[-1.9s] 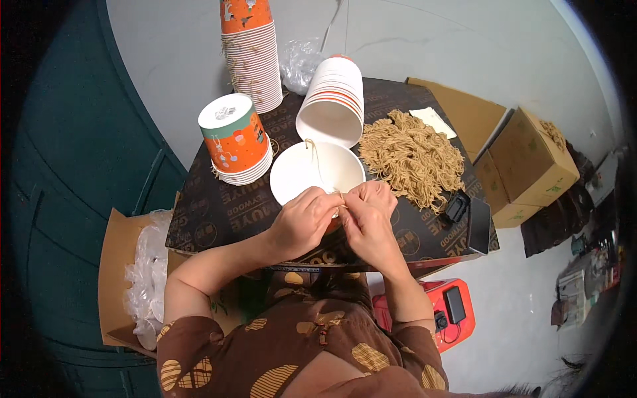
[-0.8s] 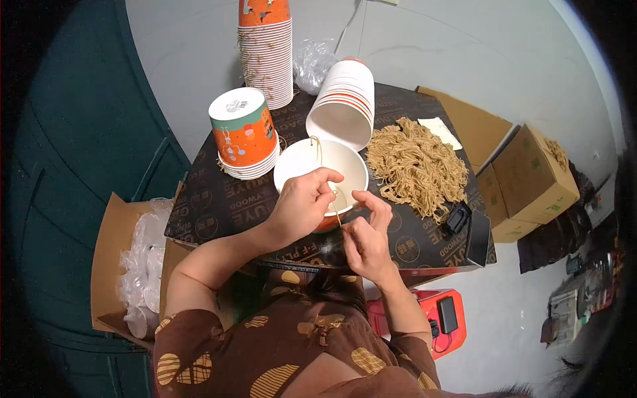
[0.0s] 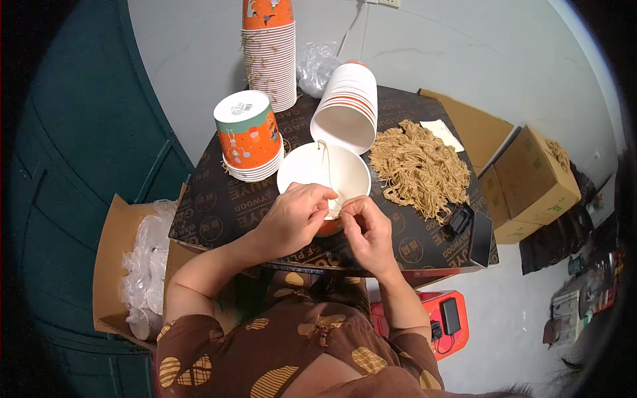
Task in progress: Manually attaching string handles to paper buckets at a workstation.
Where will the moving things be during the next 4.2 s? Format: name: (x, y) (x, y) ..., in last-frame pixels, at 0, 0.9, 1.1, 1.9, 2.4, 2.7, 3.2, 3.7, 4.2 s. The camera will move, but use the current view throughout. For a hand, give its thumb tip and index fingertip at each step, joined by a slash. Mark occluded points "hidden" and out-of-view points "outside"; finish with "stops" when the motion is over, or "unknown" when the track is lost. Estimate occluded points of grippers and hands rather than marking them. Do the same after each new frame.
orange and green paper bucket with white interior: (324, 181) (324, 183) (325, 183) (326, 183) (331, 187) (334, 188) (192, 166) (214, 85) (232, 105)
left hand: (324, 213)/(332, 198) (326, 221)/(326, 220) (328, 217)/(329, 215) (327, 226)/(330, 222) (300, 209)/(295, 202) (299, 182)/(282, 193) (184, 149)/(187, 140) (254, 84)/(249, 76) (283, 118)/(277, 107)
right hand: (343, 216)/(347, 215) (337, 222)/(339, 217) (340, 222)/(342, 217) (342, 219)/(344, 220) (363, 213)/(367, 203) (401, 232)/(399, 223) (413, 237)/(410, 235) (410, 238)/(408, 235) (406, 240)/(405, 238)

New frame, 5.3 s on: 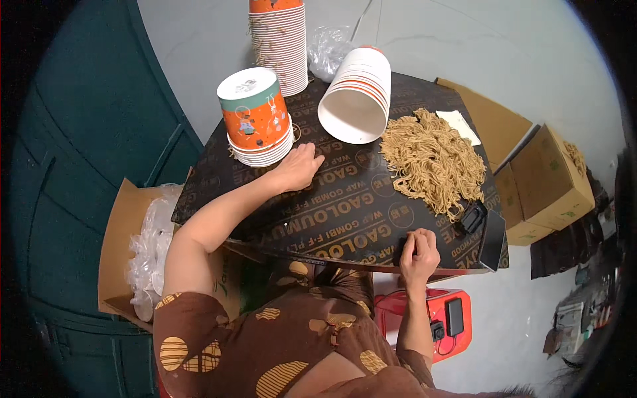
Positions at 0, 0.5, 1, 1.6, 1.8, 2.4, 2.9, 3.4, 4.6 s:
left hand: (308, 169)/(320, 158) (273, 211)/(291, 198) (259, 228)/(287, 218) (270, 232)/(285, 215) (270, 232)/(283, 215) (279, 235)/(288, 221) (293, 254)/(297, 241) (295, 252)/(294, 251) (151, 293)/(150, 293)

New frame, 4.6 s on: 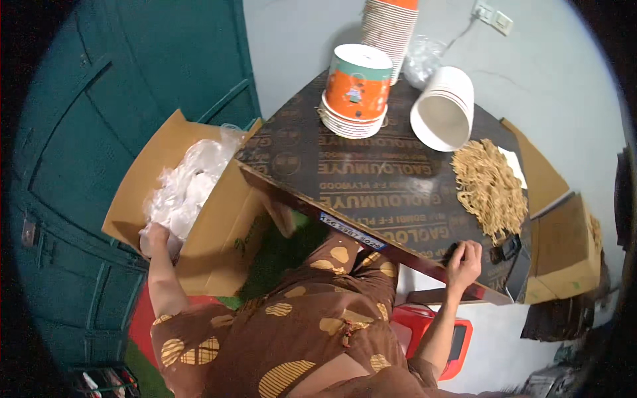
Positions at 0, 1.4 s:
left hand: (171, 227)/(169, 227) (444, 102)/(450, 100)

